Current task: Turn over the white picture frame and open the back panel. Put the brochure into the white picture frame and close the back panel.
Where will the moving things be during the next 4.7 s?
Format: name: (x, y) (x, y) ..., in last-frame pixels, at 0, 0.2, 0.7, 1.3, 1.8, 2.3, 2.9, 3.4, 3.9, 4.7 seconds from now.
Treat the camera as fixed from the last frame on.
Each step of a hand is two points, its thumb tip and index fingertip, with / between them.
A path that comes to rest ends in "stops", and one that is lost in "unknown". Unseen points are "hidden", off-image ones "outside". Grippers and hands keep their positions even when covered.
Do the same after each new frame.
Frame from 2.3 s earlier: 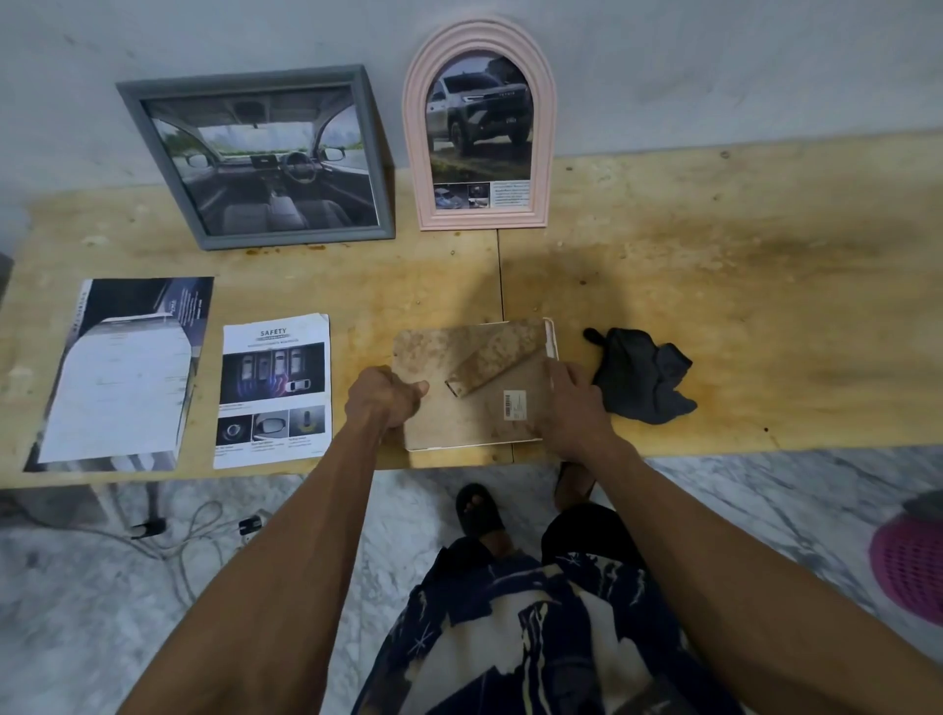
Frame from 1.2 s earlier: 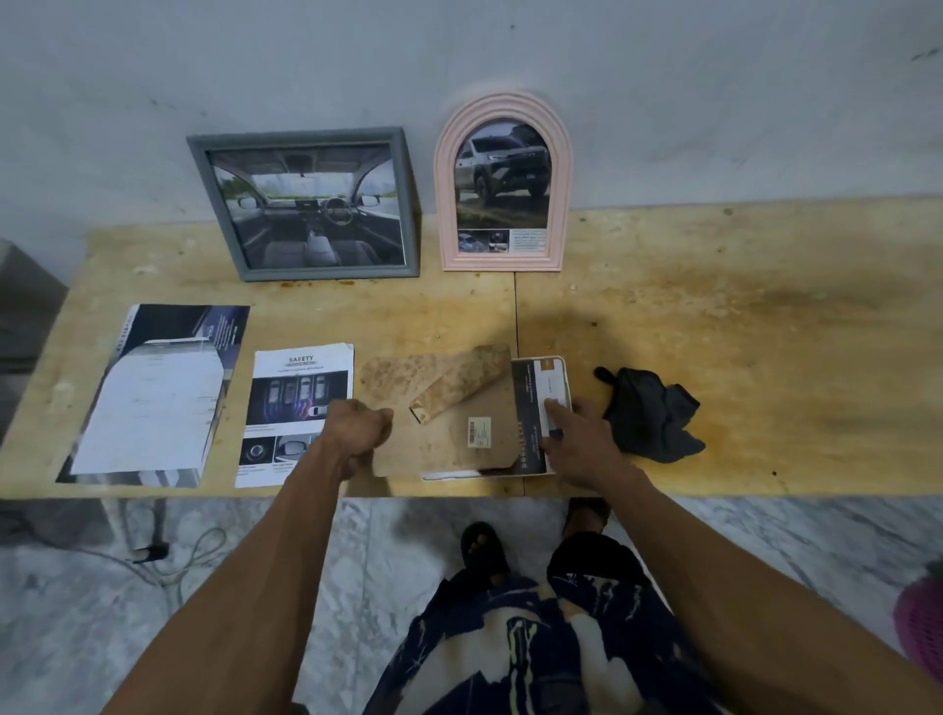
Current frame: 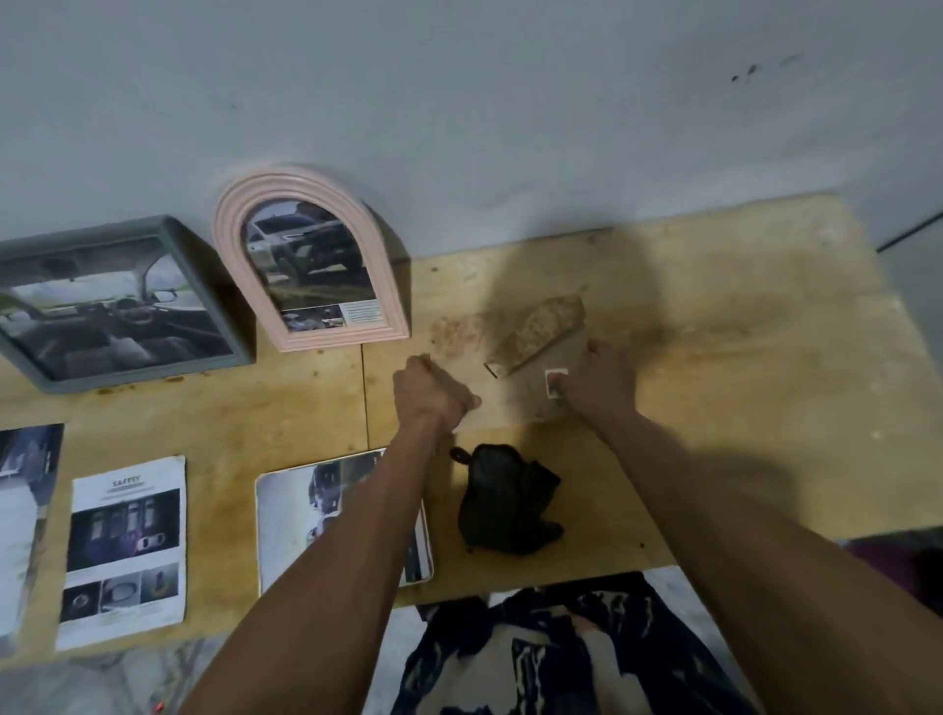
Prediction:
brown back panel with stand: (510, 364) (511, 367) (514, 370) (528, 351) stops
Double Cab car brochure: (339, 519) (339, 519) (339, 519) (339, 519) (346, 524) (345, 521) (345, 522) (341, 526) (340, 526) (302, 523)
left hand: (493, 384)/(432, 373) (487, 391)/(438, 376) (470, 392)/(444, 372) (273, 516)/(251, 501) (284, 554)/(259, 523) (306, 542)/(270, 528) (293, 541)/(269, 524) (298, 533)/(253, 524) (286, 535)/(277, 533) (239, 537)/(245, 534)
right hand: (547, 375)/(580, 348) (539, 377)/(573, 356) (552, 379)/(582, 352) (410, 483)/(421, 452) (377, 554)/(403, 505) (375, 560)/(409, 505) (374, 560)/(410, 506) (377, 562)/(409, 508) (379, 557)/(404, 515) (361, 508)/(378, 507)

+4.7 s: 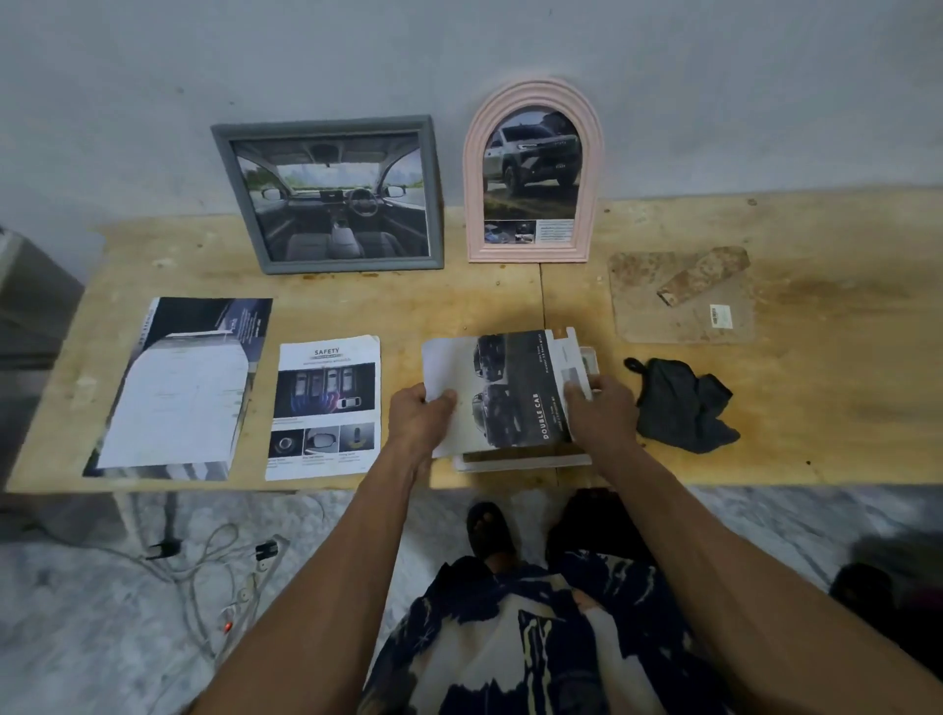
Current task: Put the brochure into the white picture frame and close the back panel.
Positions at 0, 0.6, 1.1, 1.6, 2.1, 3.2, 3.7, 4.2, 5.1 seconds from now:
Double Cab car brochure: (504, 394) (430, 487) (304, 404) (182, 401) (200, 405) (189, 406) stops
Safety brochure with yellow truck on reverse: (324, 407) (324, 407) (324, 407) (324, 407) (324, 407) (327, 408) (328, 377) (408, 418) (539, 433)
left hand: (450, 396)/(451, 397) (363, 486)/(363, 479) (232, 412)/(220, 423) (125, 400)/(106, 391) (129, 409)/(140, 396) (292, 403)/(283, 402) (298, 387)/(284, 375) (382, 446)/(374, 427) (478, 445)/(468, 442)
right hand: (574, 377)/(577, 386) (451, 425)/(448, 393) (334, 362)/(335, 368) (221, 402)/(213, 398) (230, 407)/(229, 403) (364, 408)/(383, 393) (388, 362)/(409, 360) (447, 440)/(458, 423) (606, 430)/(604, 405)

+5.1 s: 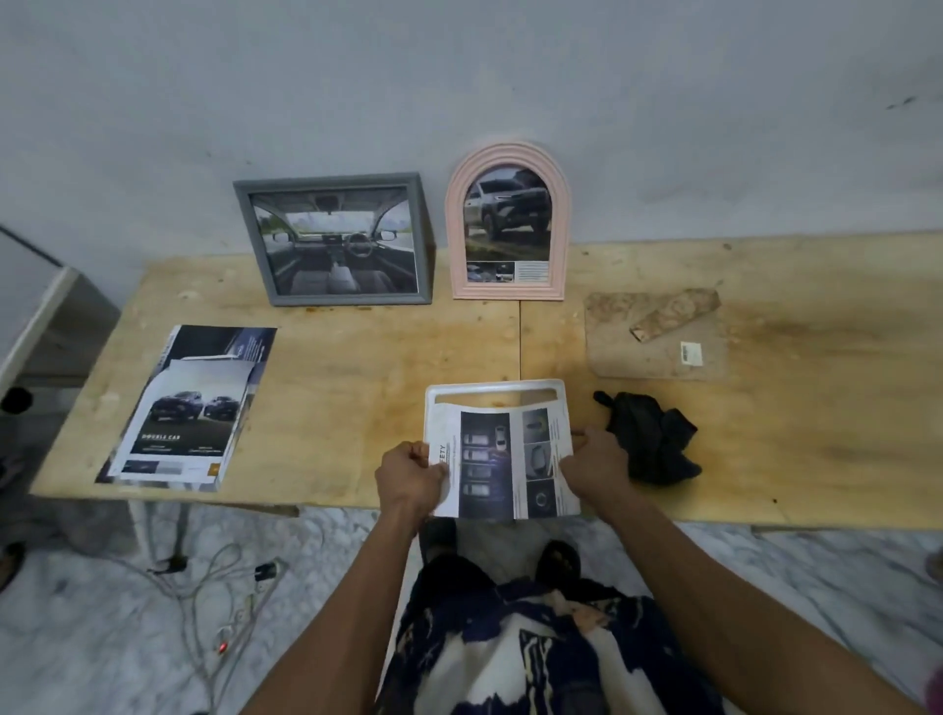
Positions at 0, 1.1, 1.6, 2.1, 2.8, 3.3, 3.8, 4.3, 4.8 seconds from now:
brown back panel with stand: (654, 335) (654, 335) (654, 335) (654, 335) (654, 335) (642, 343) (637, 349) (587, 364) (519, 444)
Safety brochure with yellow truck on reverse: (502, 458) (496, 439) (494, 439) (492, 436) (497, 429) stops
left hand: (443, 468)/(434, 464) (439, 448)/(426, 430) (455, 464)/(436, 410) (458, 459)/(424, 407) (559, 374)/(536, 350) (618, 341)/(585, 343) (614, 344)/(592, 347) (551, 368)/(524, 358) (458, 451)/(439, 449)
right hand: (563, 457)/(566, 434) (550, 445)/(558, 405) (535, 457)/(553, 406) (529, 458)/(552, 412) (674, 400)/(692, 381) (715, 347)/(732, 333) (715, 322)/(725, 334) (636, 332)/(662, 351) (541, 420)/(580, 423)

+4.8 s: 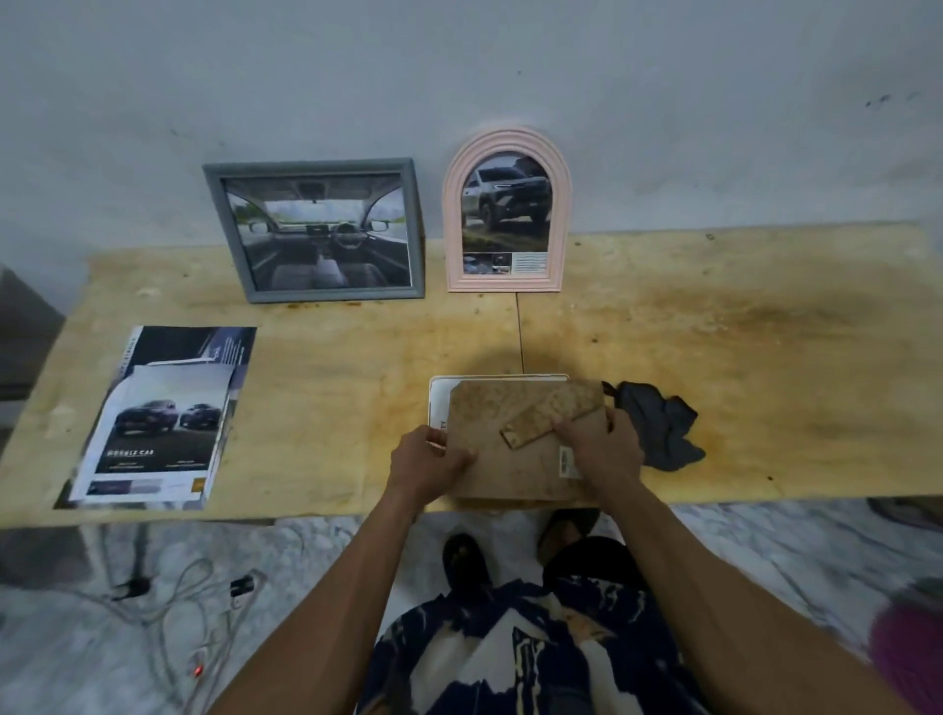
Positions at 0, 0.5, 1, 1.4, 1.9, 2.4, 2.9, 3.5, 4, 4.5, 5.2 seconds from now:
brown back panel with stand: (526, 438) (548, 433) (528, 428) (519, 427) (505, 427) stops
left hand: (473, 449)/(452, 448) (427, 444)/(420, 438) (429, 450)/(433, 442) (427, 450)/(430, 444) (431, 443)/(433, 448) (447, 450)/(432, 455) (486, 470)/(456, 401) (491, 470)/(458, 407) (490, 470)/(457, 406) (489, 467)/(456, 403) (472, 478)/(455, 404)
right hand: (557, 413)/(591, 414) (576, 406)/(612, 405) (555, 402)/(593, 405) (544, 405)/(590, 407) (544, 404)/(573, 409) (538, 430)/(582, 396) (554, 441)/(560, 401) (546, 444)/(566, 385) (524, 448)/(531, 391) (535, 457)/(545, 444) (544, 464)/(548, 449)

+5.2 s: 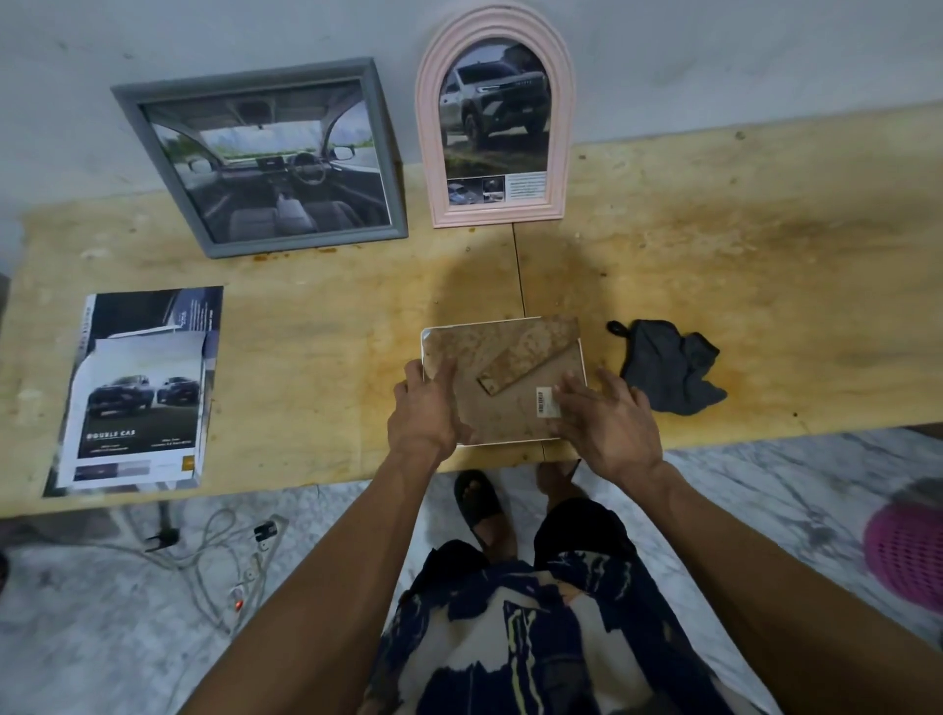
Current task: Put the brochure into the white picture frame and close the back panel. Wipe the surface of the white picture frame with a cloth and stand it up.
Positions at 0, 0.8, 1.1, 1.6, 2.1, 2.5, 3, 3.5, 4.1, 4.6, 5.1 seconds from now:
brown back panel with stand: (504, 382) (503, 380) (502, 380) (503, 382) (507, 359) hidden hidden hidden hidden hidden hidden
white picture frame: (504, 382) (503, 380) (502, 380) (503, 382) (507, 359) (472, 295) (499, 327) (512, 370) stops
Safety brochure with yellow truck on reverse: hidden hidden hidden hidden hidden (467, 300) (494, 334) (514, 374) (513, 368) (517, 369) (508, 374)
black cloth: (670, 366) (670, 366) (670, 366) (670, 366) (670, 366) (670, 366) (670, 366) (670, 366) (670, 366) (669, 351) (617, 337)
left hand: (475, 438)/(451, 359) (470, 426)/(470, 338) (476, 437)/(455, 344) (460, 380)/(440, 390) (442, 346)/(421, 357) (379, 267)/(388, 288) (422, 335)/(443, 333) (450, 391)/(457, 368) (460, 384)/(444, 358) (455, 388)/(447, 357) (449, 372)/(439, 350)
right hand: (552, 422)/(555, 401) (529, 395)/(533, 330) (531, 396)/(536, 335) (528, 398)/(538, 337) (514, 424)/(503, 364) (516, 290)/(515, 272) (547, 322)/(547, 303) (576, 357)/(564, 340) (562, 373)/(552, 367) (633, 358)/(643, 330) (628, 323)/(625, 311)

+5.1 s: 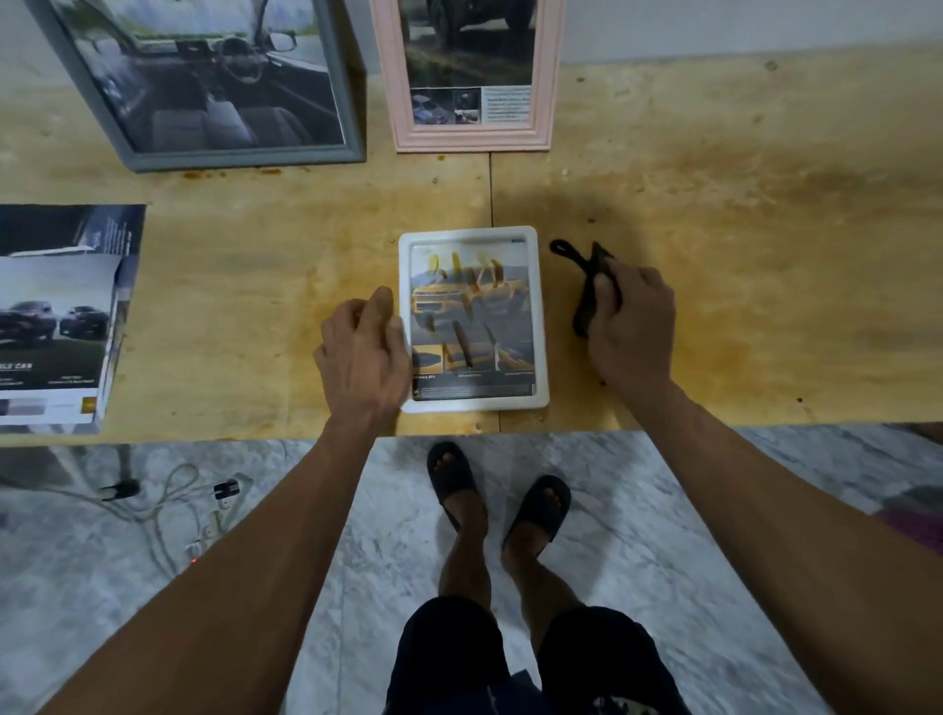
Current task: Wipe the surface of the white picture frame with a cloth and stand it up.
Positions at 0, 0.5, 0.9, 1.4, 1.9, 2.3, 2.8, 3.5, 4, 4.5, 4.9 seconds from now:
black cloth: (597, 290) (509, 267) (503, 266) (468, 268) (449, 303) (450, 352) (488, 375) (439, 258) (439, 320) (475, 326) (491, 268)
right hand: (611, 274)/(611, 261) (496, 286)/(505, 242) (487, 288)/(497, 240) (455, 295)/(447, 238) (434, 315)/(422, 299) (445, 371)/(429, 371) (493, 380)/(472, 380) (449, 267)/(450, 258) (424, 321)/(446, 325) (470, 294)/(488, 316) (481, 268)/(493, 263)

